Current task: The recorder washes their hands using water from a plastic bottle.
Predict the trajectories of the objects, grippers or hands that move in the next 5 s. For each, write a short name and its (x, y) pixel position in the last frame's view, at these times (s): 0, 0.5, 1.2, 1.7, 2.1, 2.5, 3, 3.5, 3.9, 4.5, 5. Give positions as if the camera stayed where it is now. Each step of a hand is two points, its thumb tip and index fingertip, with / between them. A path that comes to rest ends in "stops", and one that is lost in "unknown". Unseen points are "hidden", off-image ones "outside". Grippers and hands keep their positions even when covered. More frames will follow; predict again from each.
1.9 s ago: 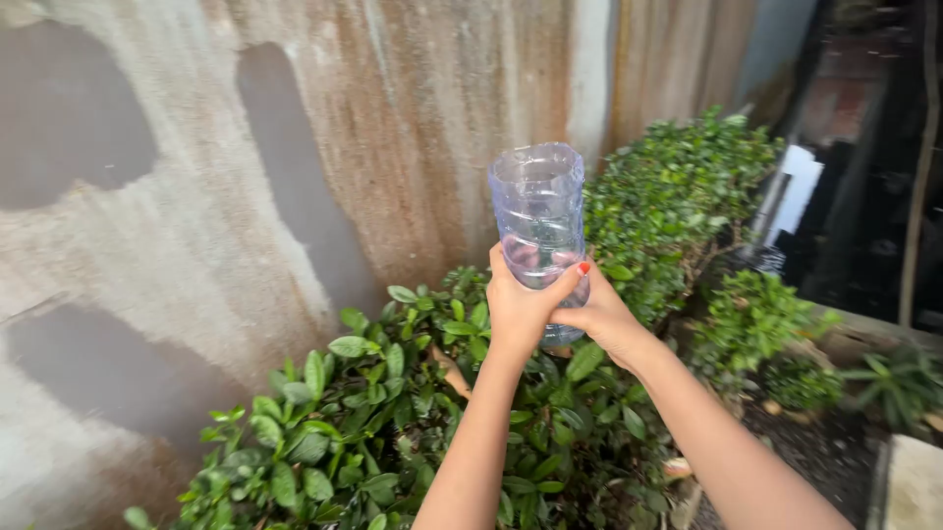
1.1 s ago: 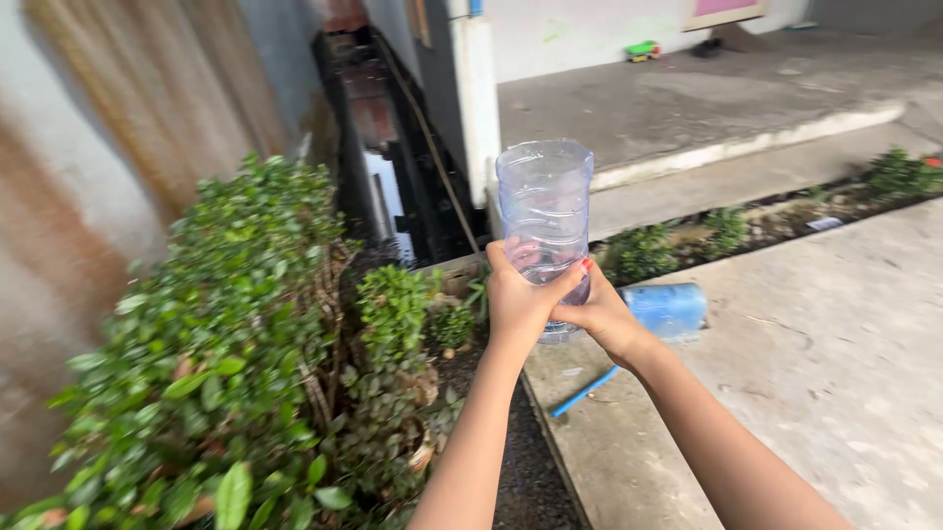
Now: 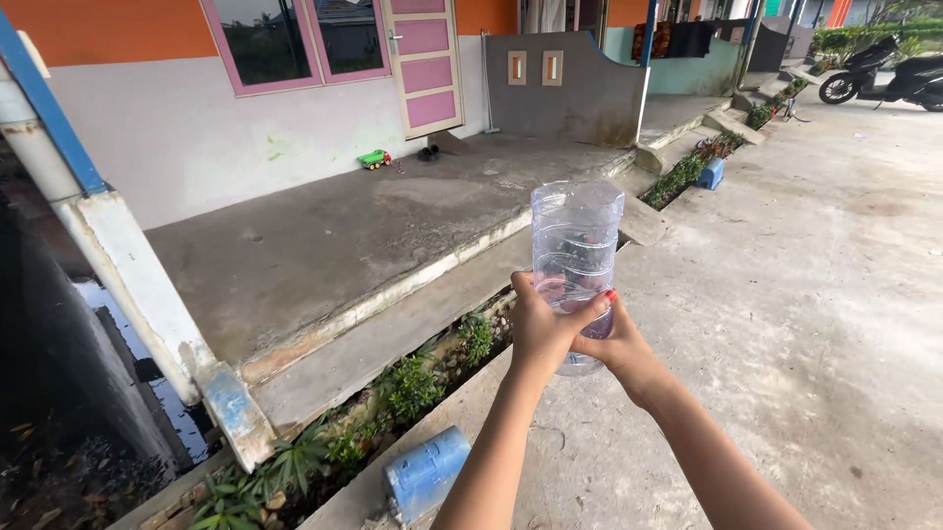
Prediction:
clear cut plastic bottle: (575, 272) (629, 208) (723, 149) (801, 114) (807, 94) (813, 79) (848, 66) (838, 65) stops
left hand: (607, 297)/(549, 278) (655, 222)/(606, 207) (744, 155)/(706, 152) (821, 112)/(784, 114) (824, 92)/(791, 94) (826, 78)/(799, 79) (863, 63)/(835, 67) (852, 61)/(827, 66) (847, 58)/(826, 63) stops
right hand: (566, 339)/(589, 287) (616, 258)/(635, 223) (709, 186)/(729, 165) (783, 147)/(807, 131) (788, 122)/(808, 109) (796, 103)/(815, 93) (835, 88)/(849, 77) (828, 84)/(843, 74) (825, 82)/(837, 73) (828, 83)/(838, 73) (826, 76)/(841, 62)

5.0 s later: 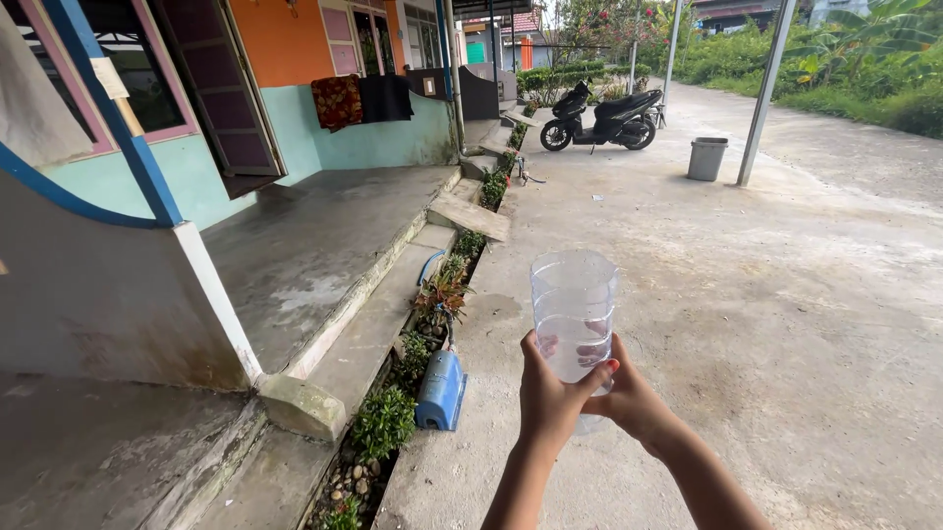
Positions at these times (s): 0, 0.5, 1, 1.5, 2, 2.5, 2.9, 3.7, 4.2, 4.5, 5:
clear cut plastic bottle: (575, 339) (568, 241) (554, 211) (517, 182) (495, 157) (488, 143) (477, 141) (438, 124) (427, 130) (428, 137) (412, 151)
left hand: (615, 365)/(545, 330) (589, 246)/(548, 237) (575, 211)/(542, 208) (534, 181)/(509, 181) (510, 158)/(485, 154) (502, 141)/(478, 140) (490, 140)/(471, 138) (450, 121)/(430, 120) (439, 122)/(426, 126) (438, 130)/(430, 133) (426, 147)/(411, 149)
right hand: (567, 408)/(589, 328) (560, 280)/(578, 241) (552, 237)/(559, 210) (518, 202)/(524, 181) (496, 175)/(496, 156) (492, 160)/(488, 140) (480, 152)/(474, 139) (443, 136)/(432, 126) (436, 145)/(416, 136) (437, 150)/(412, 141) (423, 164)/(402, 156)

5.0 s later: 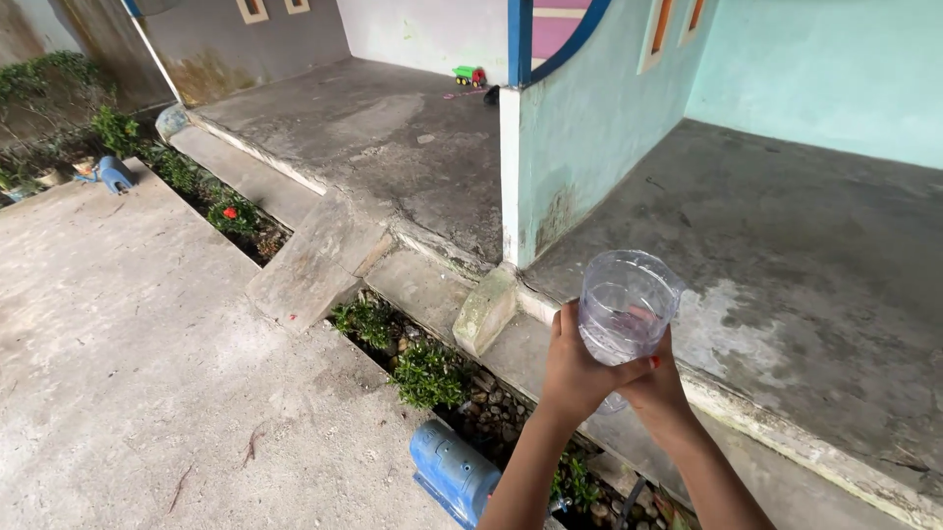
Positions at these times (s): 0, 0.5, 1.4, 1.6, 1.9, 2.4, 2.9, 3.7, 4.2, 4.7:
clear cut plastic bottle: (623, 324) (651, 332) (587, 454) (571, 461) (580, 473) (571, 507) stops
left hand: (652, 368)/(584, 300) (680, 368)/(619, 315) (564, 454)/(560, 439) (554, 467)/(545, 452) (568, 475)/(557, 463) (583, 515)/(576, 498) (583, 523)/(571, 503) (584, 518)/(563, 507) (579, 501)/(557, 497) (579, 501)/(549, 486)
right hand: (598, 370)/(634, 309) (630, 372)/(653, 319) (597, 486)/(597, 431) (603, 452)/(600, 443) (594, 478)/(587, 459) (579, 508)/(576, 491) (585, 516)/(578, 495) stops

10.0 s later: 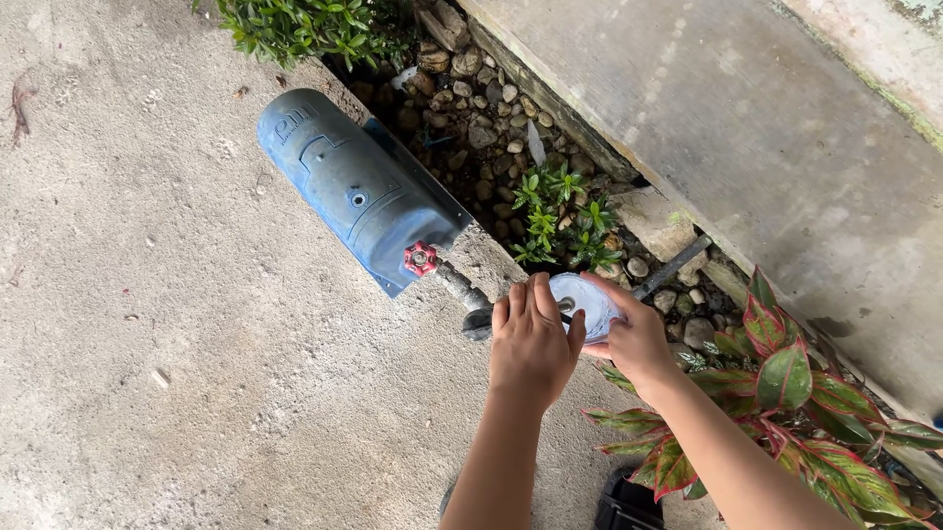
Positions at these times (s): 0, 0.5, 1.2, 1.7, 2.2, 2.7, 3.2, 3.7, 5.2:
clear cut plastic bottle: (585, 306) (586, 307) (587, 308) (589, 308) (590, 308) (589, 309) (595, 308) (605, 316) hidden
left hand: (580, 312)/(538, 275) (585, 311)/(540, 273) (579, 309)/(542, 273) (581, 310)/(543, 273) (580, 309)/(543, 274) (579, 311)/(542, 269) (578, 328)/(560, 262) (570, 320)/(566, 257) unknown
right hand: (610, 330)/(580, 277) (611, 331)/(582, 277) (611, 332)/(582, 276) (612, 334)/(583, 277) (612, 335)/(584, 278) (612, 333)/(583, 280) (616, 329)/(586, 278) (632, 341)/(600, 285) unknown

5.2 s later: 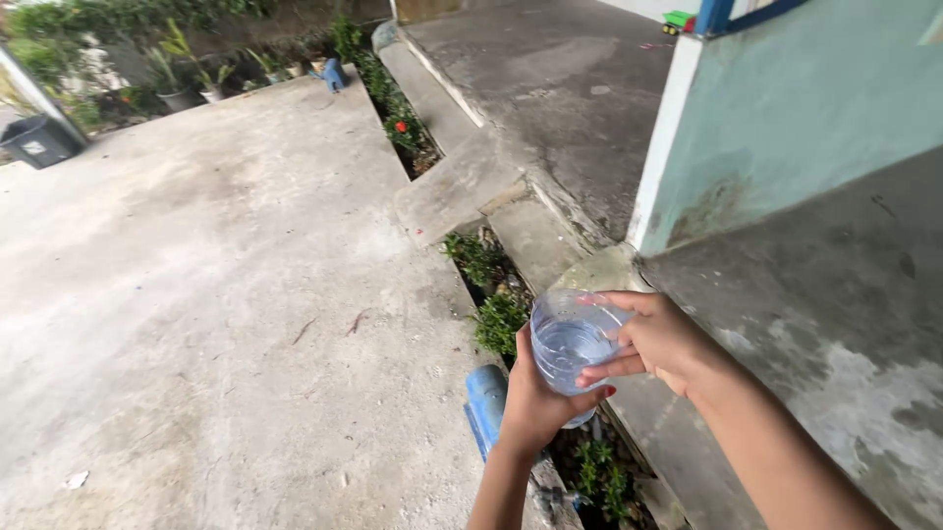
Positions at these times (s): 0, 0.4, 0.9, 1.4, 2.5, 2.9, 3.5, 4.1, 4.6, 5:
clear cut plastic bottle: (575, 350) (382, 284) (274, 226) (251, 130) (187, 75) (188, 50) (170, 37) (169, 18) (165, 4) outside
left hand: (610, 392)/(549, 327) (411, 299)/(349, 258) (267, 210)/(216, 196) (246, 100)/(206, 100) (180, 59)/(155, 57) (184, 36)/(162, 36) (165, 30)/(150, 29) (164, 11)/(154, 10) outside outside
right hand: (622, 338)/(583, 302) (431, 219)/(436, 233) (327, 235)/(299, 242) (296, 151)/(274, 156) (220, 94)/(203, 98) (215, 67)/(198, 70) (195, 55)/(181, 60) (190, 34)/(178, 36) (186, 18)/(176, 21) (175, 7)/(164, 9)

